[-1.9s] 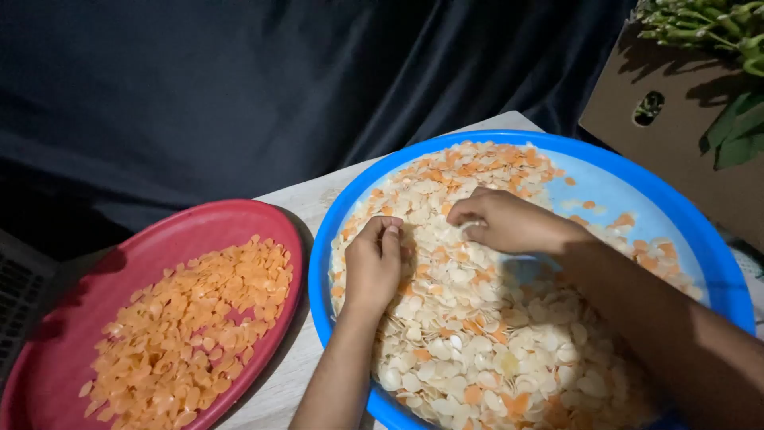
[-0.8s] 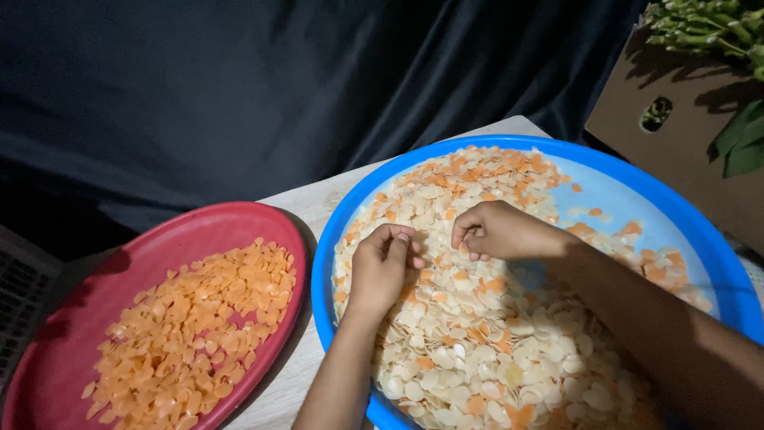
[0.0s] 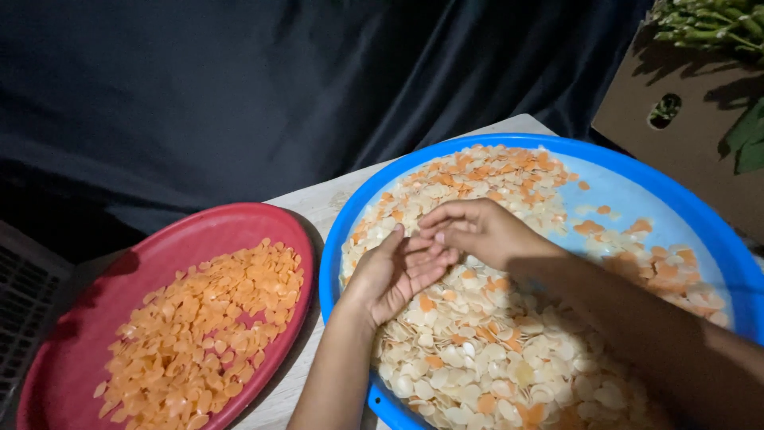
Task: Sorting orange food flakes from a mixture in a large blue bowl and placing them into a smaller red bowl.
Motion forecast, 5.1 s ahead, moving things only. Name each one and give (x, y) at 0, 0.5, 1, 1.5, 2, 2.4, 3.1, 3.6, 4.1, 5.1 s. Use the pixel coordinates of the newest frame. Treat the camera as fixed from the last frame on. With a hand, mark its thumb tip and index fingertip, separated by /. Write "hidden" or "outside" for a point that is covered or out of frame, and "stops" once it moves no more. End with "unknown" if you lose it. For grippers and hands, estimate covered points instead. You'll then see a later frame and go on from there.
left hand: (403, 225)/(441, 241) (388, 227)/(408, 228) (403, 231)/(423, 235) (408, 227)/(441, 249) (390, 225)/(410, 228) (386, 225)/(405, 228) (387, 226)/(406, 227) (382, 225)/(403, 227) (385, 225)/(405, 229) (390, 226)/(409, 231)
right hand: (439, 235)/(420, 228) (433, 300)/(429, 297) (443, 257)/(443, 262) (438, 251)/(404, 231) (453, 308)/(434, 279) (452, 258)/(443, 259) (485, 421)/outside (470, 228)/(460, 228) (468, 254)/(466, 256) (454, 272)/(452, 271)

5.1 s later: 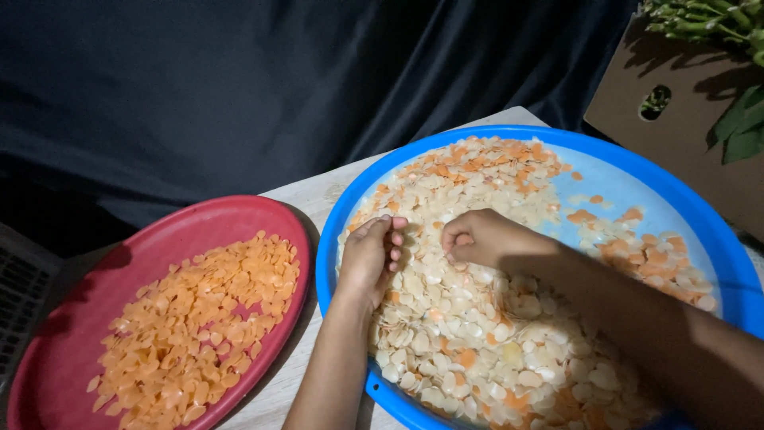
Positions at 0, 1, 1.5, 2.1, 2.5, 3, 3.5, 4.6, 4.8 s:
left hand: (387, 217)/(407, 222) (395, 219)/(410, 225) (397, 220)/(413, 226) (396, 222)/(413, 228) (399, 222)/(414, 228) (400, 222)/(415, 228) (402, 221)/(417, 228) (400, 220)/(420, 226) (394, 210)/(426, 222)
right hand: (451, 262)/(449, 262) (472, 216)/(458, 207) (464, 242)/(451, 266) (459, 257)/(453, 255) (469, 242)/(460, 242) (468, 241)/(460, 243) (461, 257)/(459, 257) (466, 277)/(464, 279) (465, 246)/(459, 254)

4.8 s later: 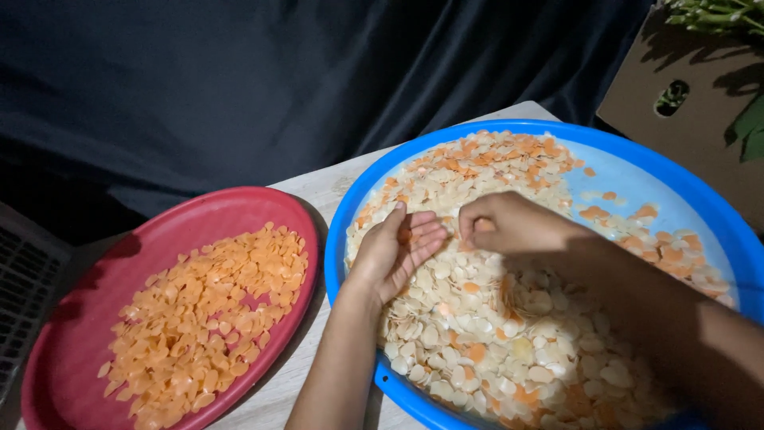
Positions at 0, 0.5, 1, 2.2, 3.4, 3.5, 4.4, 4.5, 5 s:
left hand: (402, 204)/(435, 217) (412, 210)/(449, 222) (383, 202)/(405, 207) (394, 204)/(414, 211) (397, 205)/(417, 211) (398, 205)/(418, 212) (403, 208)/(420, 215) stops
right hand: (474, 241)/(468, 250) (445, 222)/(422, 216) (457, 281)/(439, 251) (444, 272)/(436, 271) (445, 298)/(439, 299) (442, 293)/(425, 292) (436, 260)/(427, 265) (437, 277)/(435, 286) (439, 290)/(440, 289)

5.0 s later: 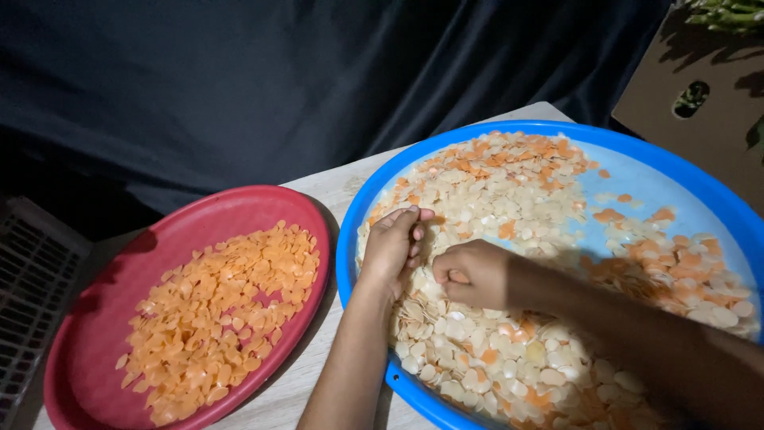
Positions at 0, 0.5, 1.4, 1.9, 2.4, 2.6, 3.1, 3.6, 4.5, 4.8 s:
handful of orange flakes: hidden hidden (439, 257) (422, 244) (423, 242) (423, 242) (424, 243) hidden hidden hidden
left hand: (416, 208)/(433, 215) (417, 208)/(434, 214) (437, 214)/(466, 244) (430, 215)/(447, 234) (430, 214)/(445, 231) (432, 214)/(447, 231) (433, 215)/(449, 232) stops
right hand: (449, 290)/(450, 289) (452, 292)/(441, 299) (450, 250)/(434, 250) (494, 281)/(491, 277) (488, 237)/(478, 244) (480, 250)/(475, 253) (483, 242)/(475, 247) (483, 246)/(484, 250) (486, 241)/(488, 248) (479, 241)/(478, 242)

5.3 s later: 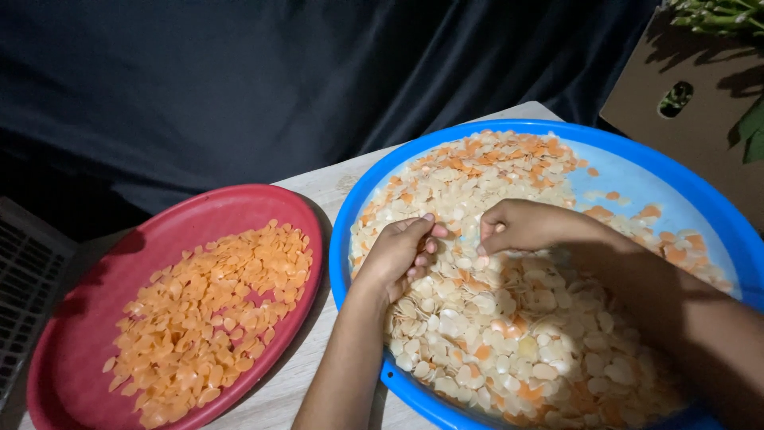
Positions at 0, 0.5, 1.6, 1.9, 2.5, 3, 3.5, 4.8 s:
handful of orange flakes: hidden hidden (430, 252) (431, 264) (419, 241) hidden hidden hidden
left hand: (432, 215)/(447, 231) (432, 216)/(446, 232) (429, 211)/(466, 240) (430, 203)/(466, 247) (410, 202)/(437, 231) (412, 202)/(422, 227) (390, 198)/(408, 217) (393, 197)/(414, 217)
right hand: (476, 248)/(489, 249) (477, 235)/(486, 232) (469, 229)/(464, 230) (430, 239)/(423, 243) (457, 192)/(439, 202) (462, 252)/(467, 253) (480, 209)/(474, 215) (466, 228)/(459, 224)

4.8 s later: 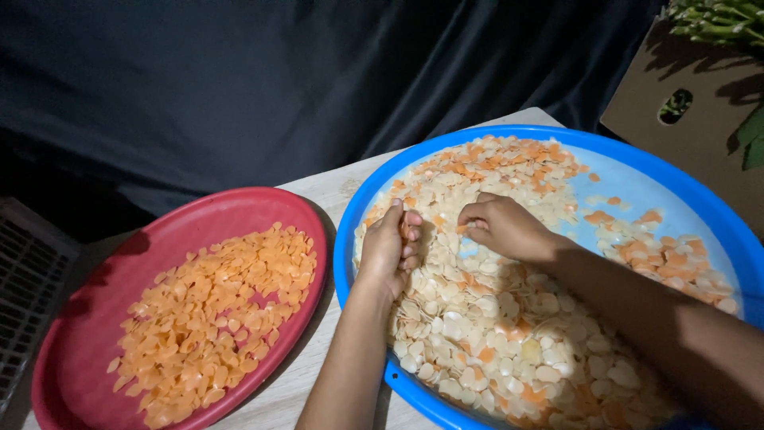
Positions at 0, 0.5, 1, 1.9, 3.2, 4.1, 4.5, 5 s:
left hand: (398, 199)/(418, 220) (402, 200)/(422, 221) (414, 203)/(465, 251) (357, 199)/(369, 217) (361, 198)/(374, 217) (366, 203)/(381, 223) (368, 201)/(383, 223) (371, 196)/(387, 219)
right hand: (469, 230)/(462, 227) (489, 192)/(480, 194) (456, 214)/(427, 210) (436, 306)/(417, 268) (489, 201)/(483, 209) (480, 146)/(484, 147) (453, 239)/(441, 200) (471, 253)/(450, 236)

